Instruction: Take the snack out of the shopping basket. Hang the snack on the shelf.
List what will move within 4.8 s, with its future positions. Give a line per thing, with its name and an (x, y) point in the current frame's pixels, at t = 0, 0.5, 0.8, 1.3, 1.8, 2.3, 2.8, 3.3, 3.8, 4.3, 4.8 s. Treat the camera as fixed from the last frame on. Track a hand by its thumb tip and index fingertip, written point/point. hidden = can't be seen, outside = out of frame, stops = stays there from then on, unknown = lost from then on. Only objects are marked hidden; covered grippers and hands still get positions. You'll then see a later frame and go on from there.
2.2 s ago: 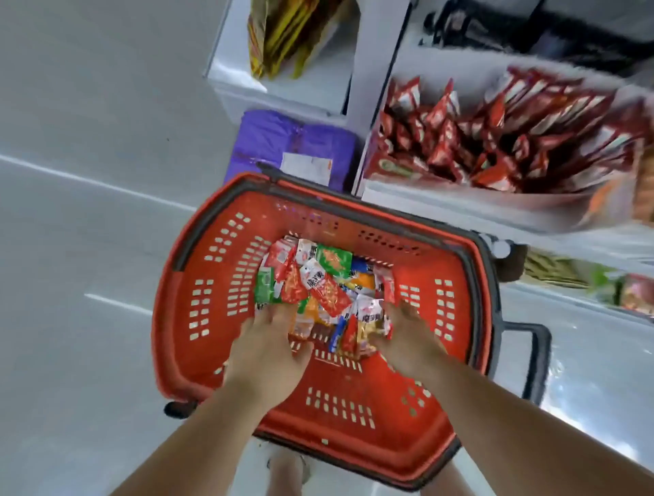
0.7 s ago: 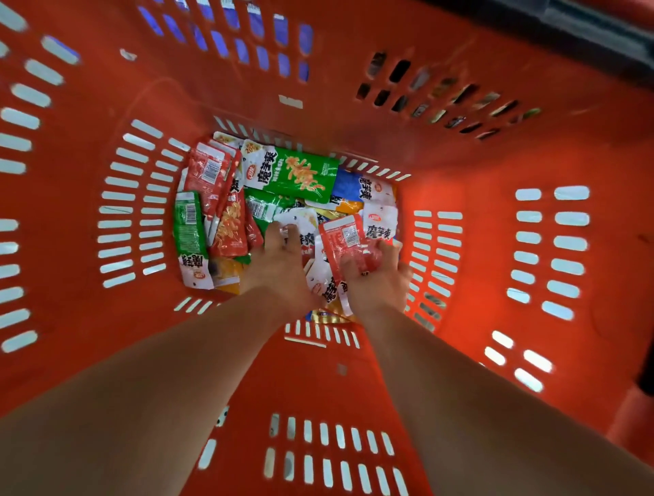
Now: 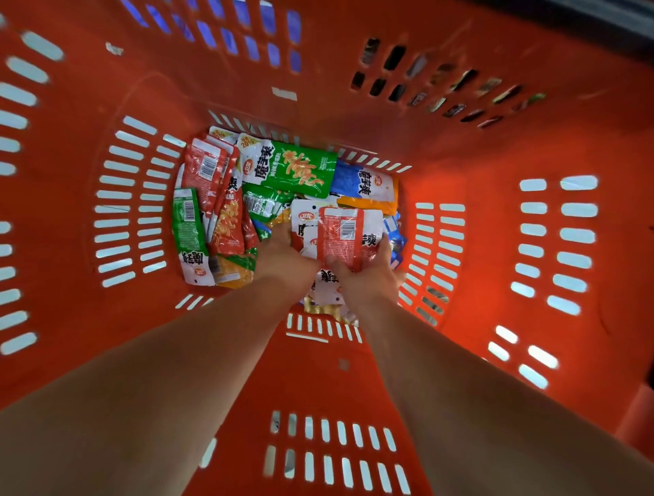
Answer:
bunch of assorted snack packets: (325, 251) (321, 253) (320, 252) (319, 253) (289, 268) hidden hidden hidden hidden hidden hidden
red konjac snack packet: (338, 248) (334, 242) (340, 238) (336, 234) (310, 236) hidden hidden hidden hidden hidden hidden
gold konjac snack packet: (329, 309) (324, 311) (332, 310) (327, 298) (309, 309) (260, 476) hidden hidden hidden hidden hidden
left hand: (320, 260)/(304, 233) (317, 252)/(301, 229) (324, 240)/(300, 220) (325, 240)/(301, 253) (312, 257)/(300, 236) (268, 339)/(258, 239) unknown
right hand: (329, 256)/(385, 235) (329, 248)/(360, 237) (333, 242)/(352, 238) (332, 234)/(351, 241) (316, 243)/(323, 236) (266, 279)/(269, 233) unknown

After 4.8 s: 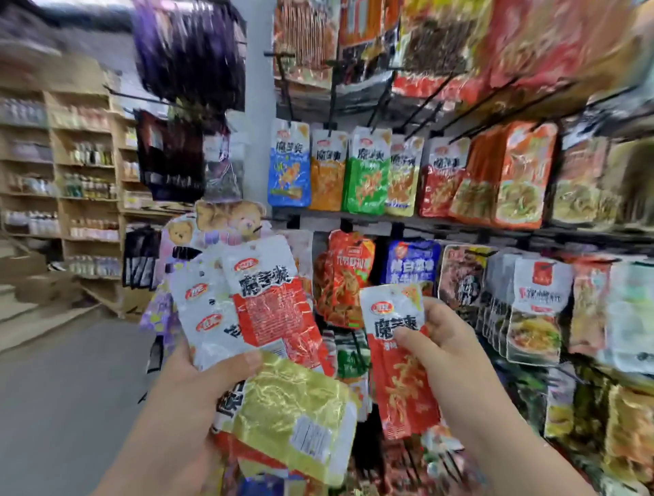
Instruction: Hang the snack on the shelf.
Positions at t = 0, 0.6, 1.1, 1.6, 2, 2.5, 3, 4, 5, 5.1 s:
bunch of assorted snack packets: (261, 353) (377, 185) (390, 181) (391, 191) (389, 190) (389, 191) (394, 186) (340, 321) (346, 346) (342, 349)
red konjac snack packet: (400, 358) (488, 169) (487, 173) (472, 173) (452, 178) (443, 180) (450, 179) (464, 187) stops
gold konjac snack packet: (284, 414) (396, 231) (404, 228) (397, 232) (397, 232) (397, 234) (402, 226) (374, 352) (392, 350) (401, 350)
red konjac snack packet: (274, 305) (395, 152) (414, 151) (413, 165) (413, 165) (413, 166) (416, 161) (340, 282) (342, 299) (336, 303)
left hand: (265, 365)/(244, 322) (394, 183)/(367, 163) (402, 190)/(385, 163) (402, 194)/(386, 166) (399, 195)/(386, 167) (400, 195)/(385, 169) (404, 190)/(390, 161) (363, 313)/(327, 286) (371, 328)/(344, 302) (366, 329)/(340, 306)
right hand: (396, 327)/(390, 306) (504, 122)/(490, 151) (493, 131)/(504, 151) (470, 202)/(467, 153) (457, 200)/(446, 162) (460, 209)/(449, 178) (458, 203)/(441, 181) (363, 355)/(363, 282) (388, 335)/(396, 323) (391, 333)/(403, 325)

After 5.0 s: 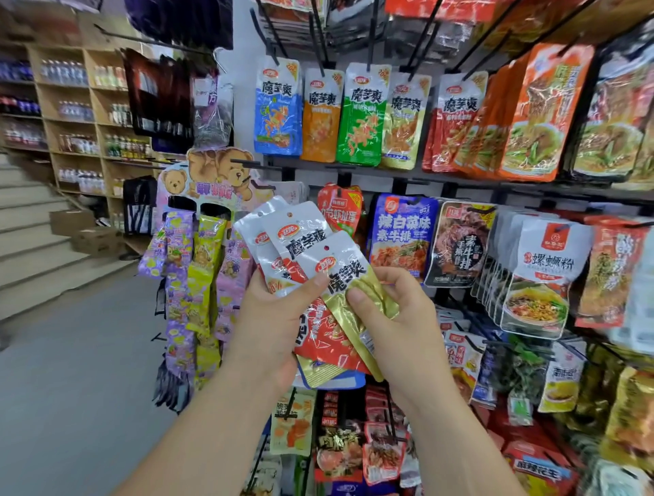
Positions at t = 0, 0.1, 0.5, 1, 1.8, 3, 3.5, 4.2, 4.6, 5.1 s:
bunch of assorted snack packets: (305, 295) (301, 297) (292, 299) (292, 287) (334, 157) (325, 153) (327, 154) (324, 150) (305, 179) (303, 248)
gold konjac snack packet: (353, 302) (362, 303) (387, 286) (360, 313) (443, 95) (424, 110) (410, 115) (403, 124) (408, 122) (408, 122)
red konjac snack packet: (329, 340) (326, 339) (327, 344) (313, 339) (353, 211) (348, 206) (348, 206) (346, 202) (333, 236) (331, 294)
red konjac snack packet: (305, 245) (298, 249) (295, 268) (304, 256) (341, 133) (334, 132) (332, 129) (332, 130) (319, 153) (317, 222)
left hand: (331, 277)/(309, 250) (327, 279)/(305, 254) (306, 283)/(282, 262) (318, 282)/(297, 254) (346, 141)/(323, 115) (336, 148)/(320, 121) (339, 146)/(320, 122) (337, 140)/(317, 116) (321, 167)/(299, 131) (314, 217)/(304, 201)
right hand: (350, 287)/(361, 275) (354, 284)/(369, 277) (379, 275)/(393, 289) (348, 282)/(370, 261) (460, 22)/(485, 46) (441, 42)/(461, 67) (397, 134)/(396, 81) (398, 110)/(399, 94) (307, 214)/(338, 135) (312, 283)/(337, 212)

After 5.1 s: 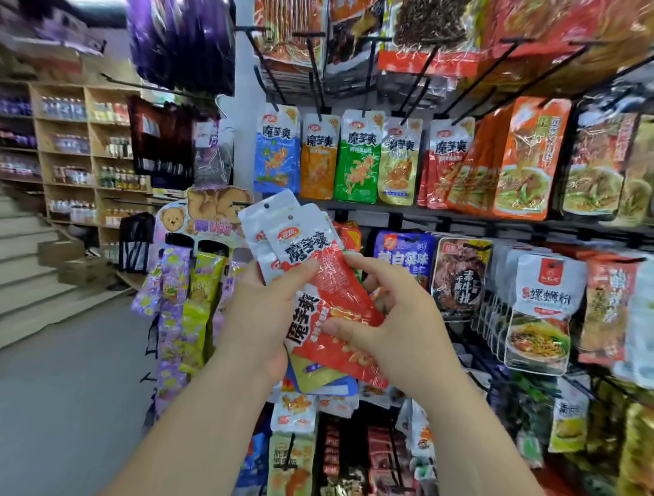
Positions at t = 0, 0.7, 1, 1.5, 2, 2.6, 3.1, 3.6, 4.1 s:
bunch of assorted snack packets: (307, 291) (309, 285) (332, 226) (365, 168) (363, 175) (365, 178) stops
red konjac snack packet: (335, 340) (398, 340) (474, 244) (494, 139) (484, 134) (483, 144) (493, 143) (475, 154) (469, 155)
red konjac snack packet: (319, 264) (314, 273) (341, 217) (374, 162) (373, 171) (376, 175) stops
gold konjac snack packet: hidden (330, 352) (346, 297) (364, 232) (357, 242) stops
left hand: (316, 260)/(306, 243) (317, 264)/(304, 249) (338, 207)/(325, 183) (371, 155)/(367, 132) (370, 163)/(367, 141) (373, 165)/(370, 140) stops
right hand: (317, 329)/(340, 256) (403, 325)/(402, 326) (482, 229)/(491, 202) (516, 87)/(515, 120) (503, 85)/(522, 122) (508, 78)/(525, 101) (513, 86)/(536, 99) (490, 101)/(512, 93) (465, 165)/(469, 121)

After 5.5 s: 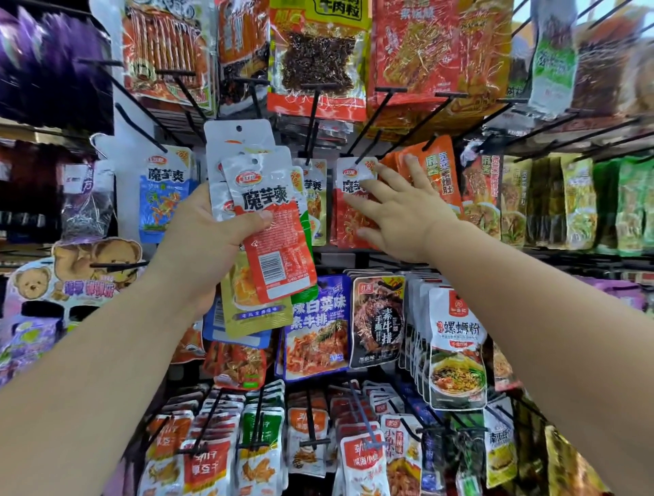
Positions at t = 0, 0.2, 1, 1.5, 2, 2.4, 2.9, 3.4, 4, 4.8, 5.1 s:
bunch of assorted snack packets: (259, 230) (260, 228) (238, 331) (242, 334) (254, 221) (270, 220) (270, 227) stops
red konjac snack packet: (269, 223) (273, 223) (209, 339) (286, 354) (404, 124) (420, 166) (403, 177) (374, 181) (365, 188) (356, 196) (351, 201)
gold konjac snack packet: (252, 299) (253, 298) (251, 403) (257, 364) (261, 255) (268, 248) (268, 256) stops
left hand: (268, 213)/(259, 186) (269, 212)/(260, 185) (250, 295)/(240, 262) (259, 315)/(244, 277) (267, 214)/(254, 175) (280, 210)/(271, 173) (279, 220)/(274, 183) stops
right hand: (355, 224)/(346, 189) (344, 232)/(339, 198) (237, 333)/(270, 269) (318, 297)/(327, 283) (391, 184)/(415, 189) (394, 165)/(410, 156) (402, 150)/(401, 157) (392, 141)/(396, 154) (378, 146)/(392, 152) (360, 216)/(360, 170) (354, 221)/(347, 182)

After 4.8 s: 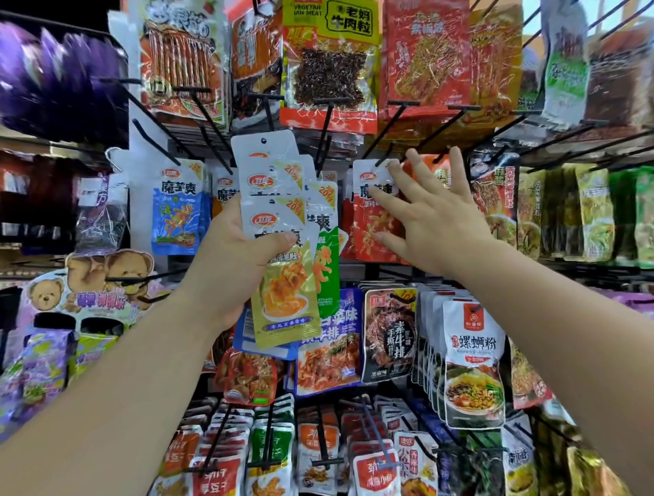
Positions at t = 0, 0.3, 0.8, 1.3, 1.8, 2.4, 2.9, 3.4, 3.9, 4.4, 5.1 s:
bunch of assorted snack packets: (282, 240) (281, 240) (282, 241) (277, 230) (231, 340) (227, 365) (227, 289) (227, 247) (230, 264) (231, 270) (234, 269)
red konjac snack packet: (376, 211) (369, 215) (360, 215) (360, 215) (360, 215) (360, 215) (360, 215) hidden hidden hidden hidden
gold konjac snack packet: (280, 271) (281, 271) (280, 271) (279, 259) (255, 357) (280, 356) (315, 290) (349, 198) (336, 187) (336, 195) (321, 210)
left hand: (291, 238)/(287, 199) (293, 237)/(289, 199) (292, 237)/(288, 200) (284, 221)/(277, 183) (243, 297)/(228, 265) (247, 327)/(240, 288) (225, 259)/(213, 229) (228, 222)/(218, 196) (230, 238)/(222, 211) (234, 242)/(226, 215) (233, 242)/(225, 213)
right hand: (372, 228)/(372, 182) (366, 233)/(359, 194) (370, 251)/(363, 211) (313, 201)/(327, 179) (237, 329)/(262, 265) (274, 328)/(291, 303) (307, 260)/(312, 242) (353, 142)/(355, 162) (341, 142)/(364, 150) (337, 144)/(364, 157) (310, 231)/(306, 179)

